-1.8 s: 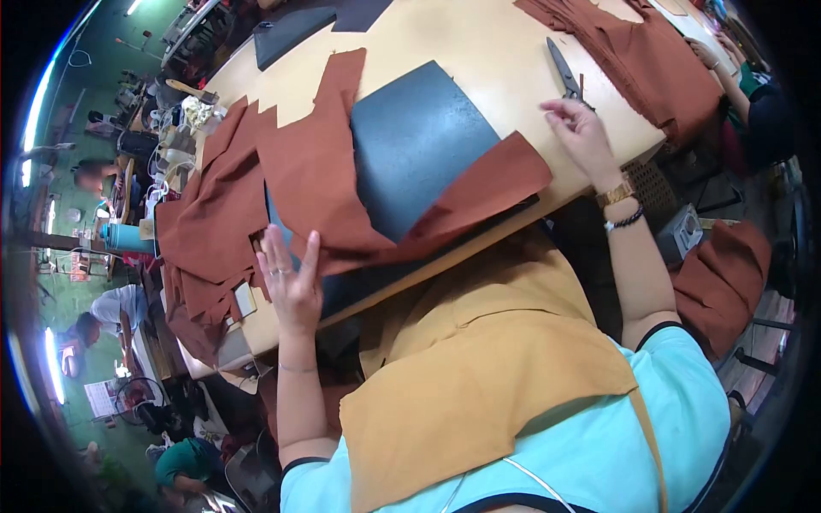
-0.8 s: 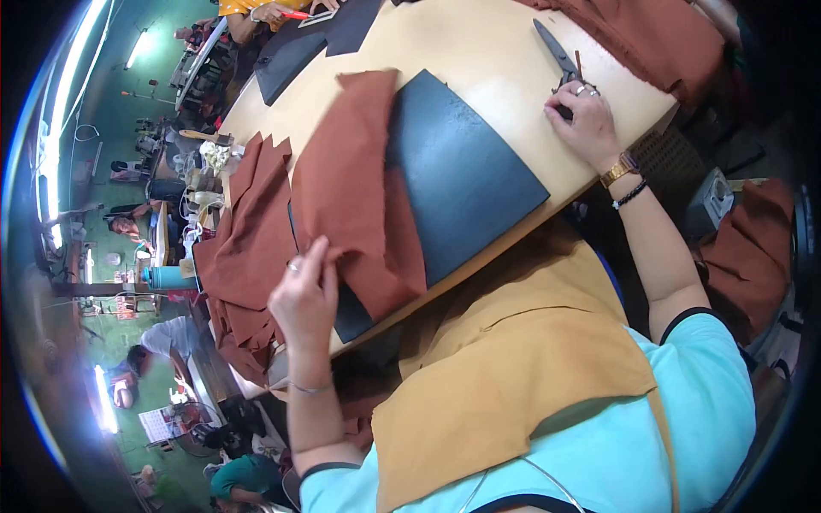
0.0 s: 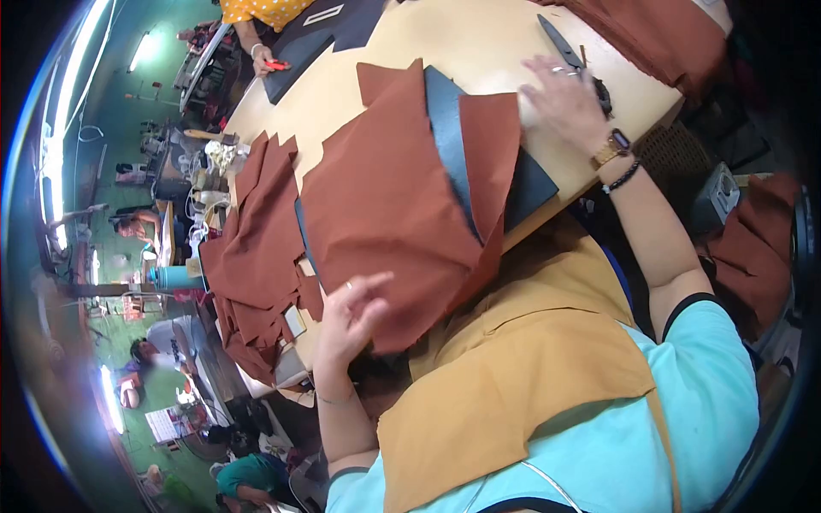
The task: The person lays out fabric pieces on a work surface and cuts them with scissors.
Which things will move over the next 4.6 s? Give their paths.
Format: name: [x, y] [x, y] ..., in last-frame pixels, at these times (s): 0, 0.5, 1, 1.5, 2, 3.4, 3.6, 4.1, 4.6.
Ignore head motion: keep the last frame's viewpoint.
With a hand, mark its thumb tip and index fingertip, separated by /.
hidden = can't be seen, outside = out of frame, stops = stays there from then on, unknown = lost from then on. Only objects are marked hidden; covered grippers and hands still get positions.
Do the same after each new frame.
rust-brown fabric piece: [391, 212] [396, 182] [376, 236] [336, 203] [343, 236] [321, 236] [328, 241] stops
large scissors with wrapped handles: [577, 67] [577, 67] [577, 67] [577, 67] [574, 62] [555, 156] [523, 219] [508, 212] [518, 218]
left hand: [384, 298]/[384, 275] [353, 168]/[321, 153] [347, 244]/[308, 233] [338, 204]/[300, 203] [342, 246]/[317, 207] [394, 167]/[392, 153] [417, 182]/[420, 165] unknown
right hand: [528, 91]/[532, 64] [552, 95]/[559, 82] [551, 98]/[557, 84] [554, 100]/[558, 85] [554, 101]/[557, 86] [576, 170]/[576, 179] [567, 244]/[563, 253] [537, 234]/[538, 240] [543, 246]/[550, 253]

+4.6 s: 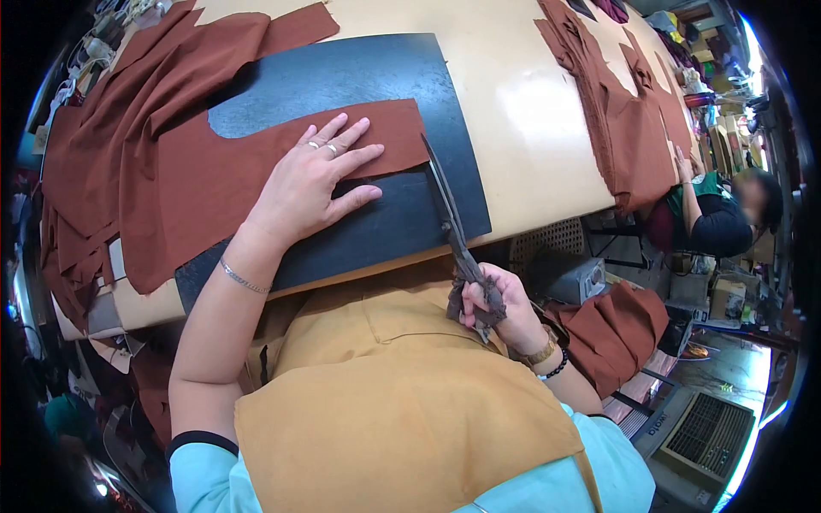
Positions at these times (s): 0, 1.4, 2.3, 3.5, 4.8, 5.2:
rust-brown fabric piece: [205, 167] [193, 165] [320, 107] [286, 136] [313, 110] [317, 107]
large scissors with wrapped handles: [459, 250] [455, 213] [498, 214] [443, 258] [443, 269] [444, 268]
left hand: [372, 193]/[376, 148] [412, 406]/[490, 243] [396, 207]/[404, 126] [350, 273]/[364, 250] [349, 243]/[318, 156] [354, 242]/[318, 157]
right hand: [467, 285]/[467, 292] [464, 258]/[456, 261] [503, 259]/[487, 264] [492, 291]/[477, 302] [465, 296]/[464, 302] [465, 299]/[463, 302]

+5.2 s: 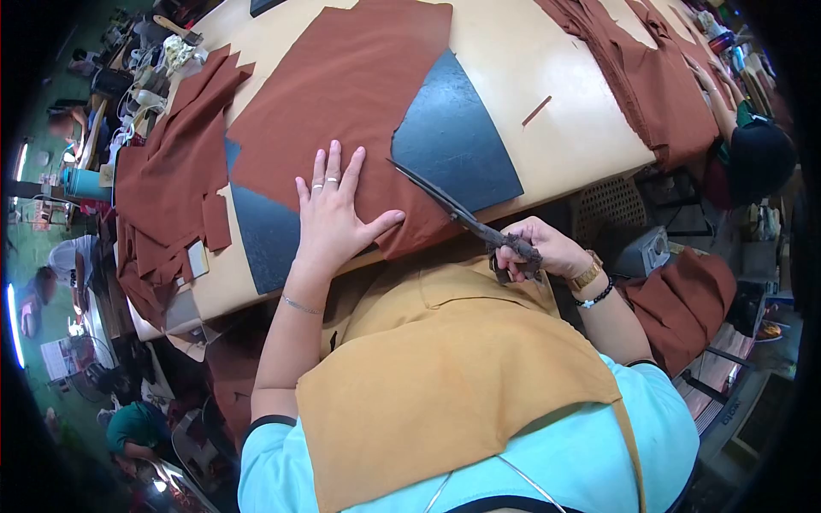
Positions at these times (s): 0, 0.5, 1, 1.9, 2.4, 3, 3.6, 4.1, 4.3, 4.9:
rust-brown fabric piece: [344, 109] [348, 112] [341, 123] [328, 143] [319, 150] hidden hidden hidden [324, 163] [326, 175]
large scissors with wrapped handles: [477, 228] [472, 229] [466, 222] [463, 219] [456, 213] [458, 209] [462, 205] stops
right hand: [501, 255]/[503, 261] [494, 261]/[493, 267] [485, 242]/[488, 262] [481, 240]/[481, 256] [476, 237]/[477, 255] [476, 228]/[476, 250] [479, 228]/[478, 246] [475, 224]/[474, 244] [477, 233]/[477, 248] [477, 234]/[479, 248]

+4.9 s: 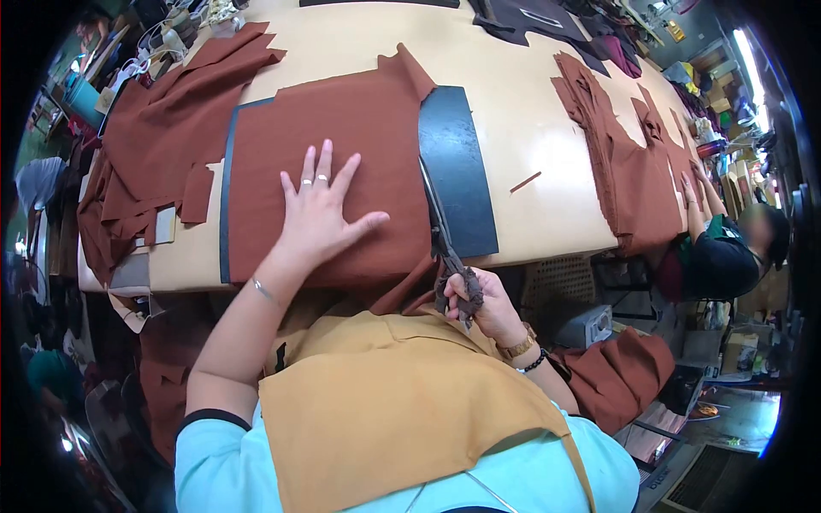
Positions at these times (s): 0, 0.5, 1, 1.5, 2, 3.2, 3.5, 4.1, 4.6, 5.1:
rust-brown fabric piece: [333, 186] [337, 179] [336, 172] [344, 165] hidden [352, 177] [354, 185] [358, 201] [363, 197] [368, 205]
left hand: [380, 223]/[350, 157] [378, 242]/[355, 171] [380, 254]/[356, 181] [381, 253]/[356, 181] unknown

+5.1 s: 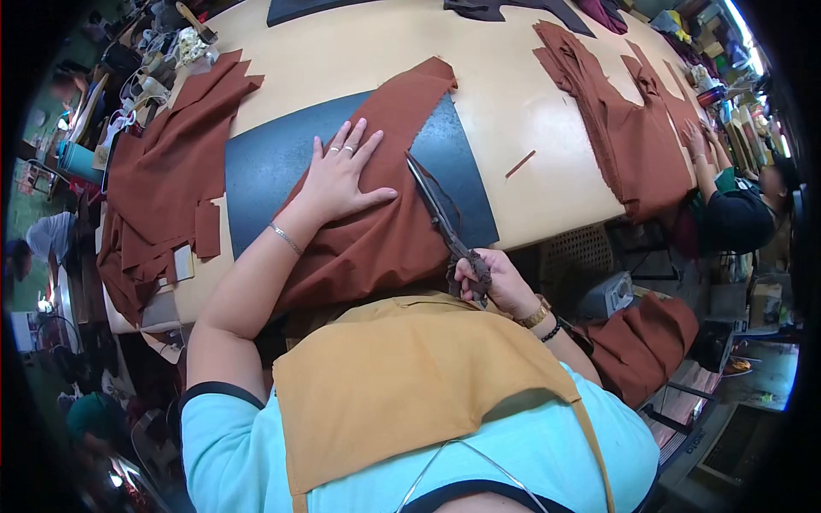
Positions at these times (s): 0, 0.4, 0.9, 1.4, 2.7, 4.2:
rust-brown fabric piece: [367, 214] [373, 220] [370, 219] [376, 234] [389, 242] [383, 240]
large scissors with wrapped handles: [452, 237] [452, 239] [453, 236] [450, 234] [454, 237] [505, 203]
right hand: [461, 261]/[457, 272] [460, 260]/[457, 274] [457, 259]/[455, 272] [458, 258]/[456, 273] [458, 256]/[454, 271] [510, 217]/[500, 221]

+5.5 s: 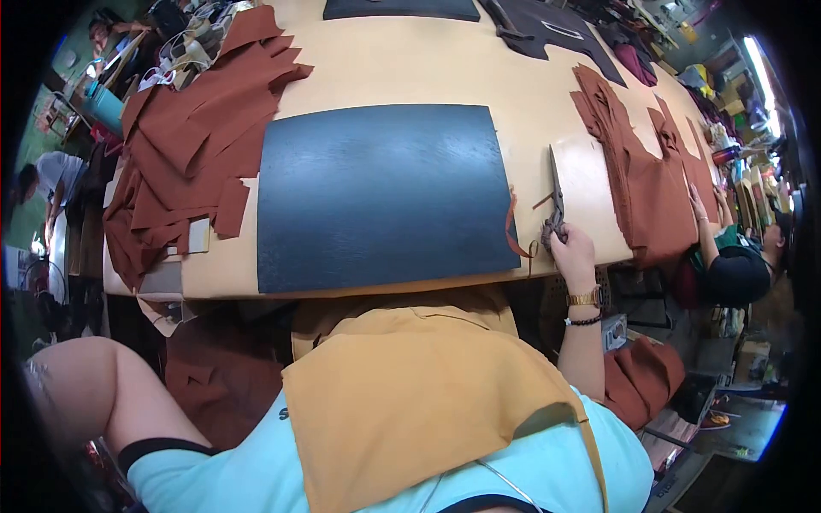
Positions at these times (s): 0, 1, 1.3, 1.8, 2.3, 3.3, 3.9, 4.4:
large scissors with wrapped handles: [558, 205] [558, 206] [559, 205] [561, 185] stops
left hand: [264, 28]/outside [447, 99]/[446, 47] [453, 108]/[450, 52] [453, 117]/[454, 54] [450, 120]/[450, 54] [425, 91]/[434, 18] [456, 235]/[464, 224] [466, 249]/[471, 231]
right hand: [551, 231]/[555, 234] [551, 233]/[557, 237] [555, 234]/[562, 235] [579, 180]/[587, 165] [484, 390]/[471, 361] [748, 326]/[748, 310] [628, 363]/[635, 364] [632, 385]/[645, 383]

